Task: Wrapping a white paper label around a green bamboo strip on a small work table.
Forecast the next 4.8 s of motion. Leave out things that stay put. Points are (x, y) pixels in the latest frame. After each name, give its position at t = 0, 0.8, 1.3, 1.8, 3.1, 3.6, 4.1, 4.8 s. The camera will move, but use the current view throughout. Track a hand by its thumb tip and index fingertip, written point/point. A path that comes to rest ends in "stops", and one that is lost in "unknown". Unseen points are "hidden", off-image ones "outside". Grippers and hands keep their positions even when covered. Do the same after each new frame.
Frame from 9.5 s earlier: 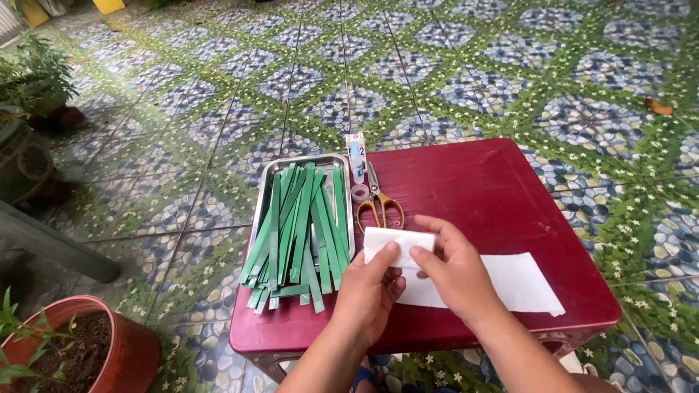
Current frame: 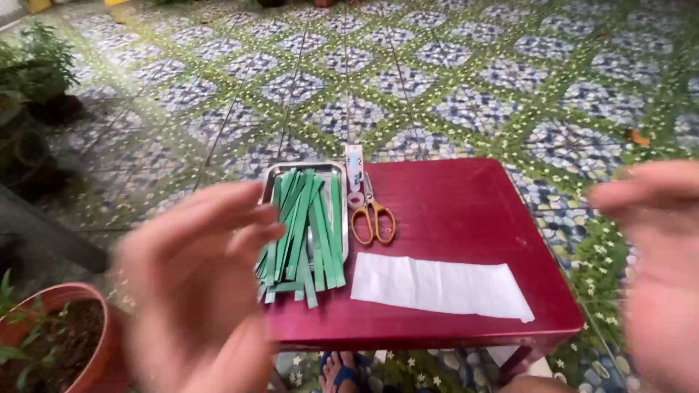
white tissue paper strip: (439, 286) (439, 286) (439, 286) (439, 286) (401, 266) (384, 268) (376, 274) (377, 270)
left hand: (246, 286)/(231, 202) (304, 215)/(292, 149) unknown
right hand: (668, 219)/(594, 175) (484, 224)/(476, 207) (491, 224)/(482, 208) (488, 226)/(479, 211) (418, 252)/(420, 249) (423, 239)/(427, 243) (409, 250)/(414, 251) (415, 250)/(398, 253)

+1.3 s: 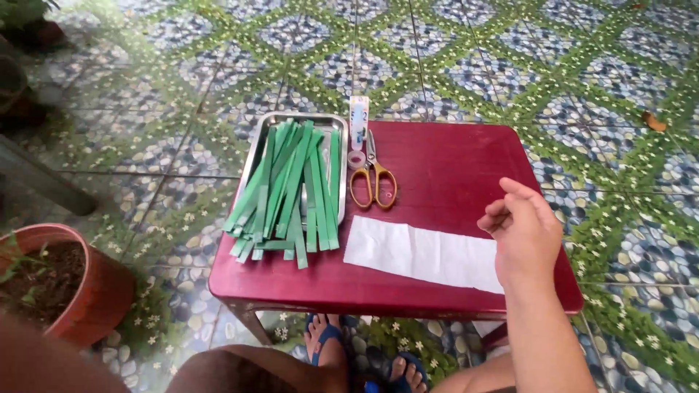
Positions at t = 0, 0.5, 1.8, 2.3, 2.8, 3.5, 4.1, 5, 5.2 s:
white tissue paper strip: (430, 255) (430, 255) (428, 252) (414, 256) (399, 253) (396, 251) (395, 248) (395, 257) (395, 258)
right hand: (512, 198)/(504, 179) (509, 199)/(500, 182) (425, 222)/(427, 219) (434, 208)/(438, 213) (416, 219)/(422, 221) (423, 220)/(403, 221) (419, 219)/(411, 212) (440, 227)/(421, 217) (440, 232)/(419, 219)

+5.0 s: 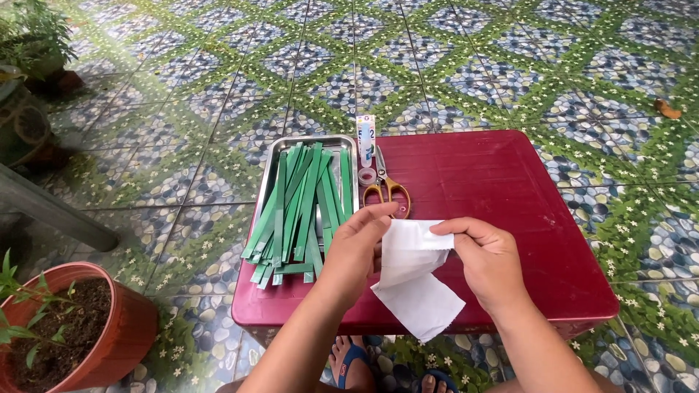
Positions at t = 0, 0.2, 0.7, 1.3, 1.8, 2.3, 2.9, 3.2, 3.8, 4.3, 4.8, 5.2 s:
left hand: (385, 223)/(396, 211) (395, 232)/(395, 210) (392, 231)/(392, 208) (409, 240)/(395, 222) (413, 237)/(399, 234) (405, 227)/(399, 228) (396, 226)/(401, 223) (385, 236)/(404, 225) (394, 229)/(393, 214) (387, 225)/(387, 207) (404, 238)/(396, 215) (403, 235)/(392, 213)
right hand: (457, 239)/(437, 230) (458, 244)/(435, 232) (454, 235)/(444, 200) (439, 232)/(432, 207) (435, 233)/(427, 212) (427, 237)/(422, 238) (442, 230)/(436, 221) (450, 233)/(440, 223) (459, 235)/(444, 210) (447, 228)/(447, 218) (440, 231)/(446, 211) (437, 234)/(440, 212)

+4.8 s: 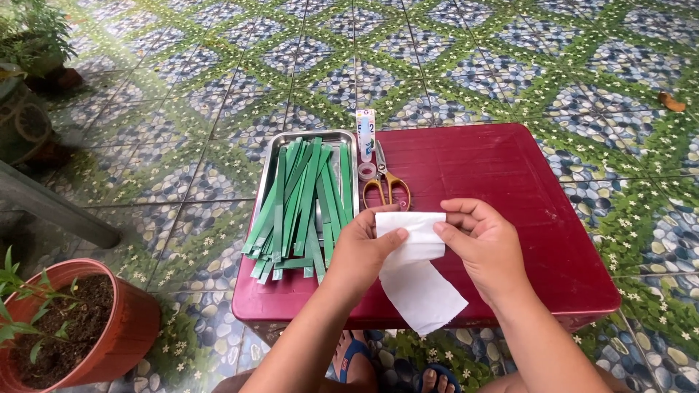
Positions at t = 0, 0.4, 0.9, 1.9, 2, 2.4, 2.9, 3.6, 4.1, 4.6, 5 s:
white tissue paper strip: (414, 265) (409, 264) (416, 261) (422, 267) (422, 266) (417, 263) (414, 255) (421, 255) (417, 249) (414, 251) (410, 247)
left hand: (403, 232)/(395, 209) (402, 229)/(391, 207) (409, 228)/(402, 219) (400, 227)/(408, 217) (402, 231)/(404, 215) (394, 227)/(386, 204) (401, 220)/(403, 216) (390, 221)/(401, 212) (400, 227)/(397, 208) (403, 230)/(396, 212) (399, 225)/(395, 212)
right hand: (439, 225)/(445, 204) (436, 228)/(439, 206) (438, 223)/(437, 214) (462, 223)/(447, 210) (460, 222)/(448, 203) (436, 228)/(432, 209) (438, 226)/(430, 213) (452, 230)/(438, 219) (463, 227)/(443, 198) (440, 226)/(435, 204) (435, 229)/(432, 206)

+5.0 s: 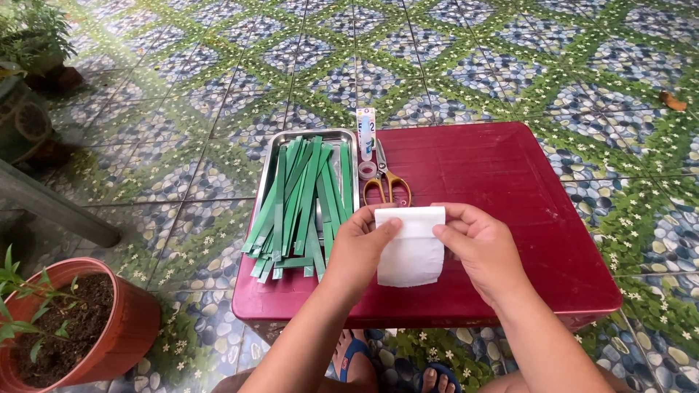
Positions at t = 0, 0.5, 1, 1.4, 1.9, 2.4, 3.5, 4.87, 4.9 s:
white tissue paper strip: (411, 246) (410, 247) (415, 245) (417, 244) (416, 244) (415, 248) (413, 240) (411, 230) (411, 230)
left hand: (399, 224)/(395, 211) (407, 233)/(397, 215) (418, 241)/(403, 223) (414, 233)/(401, 224) (400, 226)/(400, 222) (374, 212)/(390, 208) (409, 232)/(401, 222) (396, 226)/(398, 208) (396, 226)/(399, 208)
right hand: (435, 228)/(433, 205) (426, 236)/(428, 208) (426, 239)/(429, 212) (425, 236)/(429, 216) (440, 223)/(436, 212) (442, 231)/(434, 219) (432, 233)/(430, 210) (437, 232)/(431, 203) (435, 235)/(430, 205)

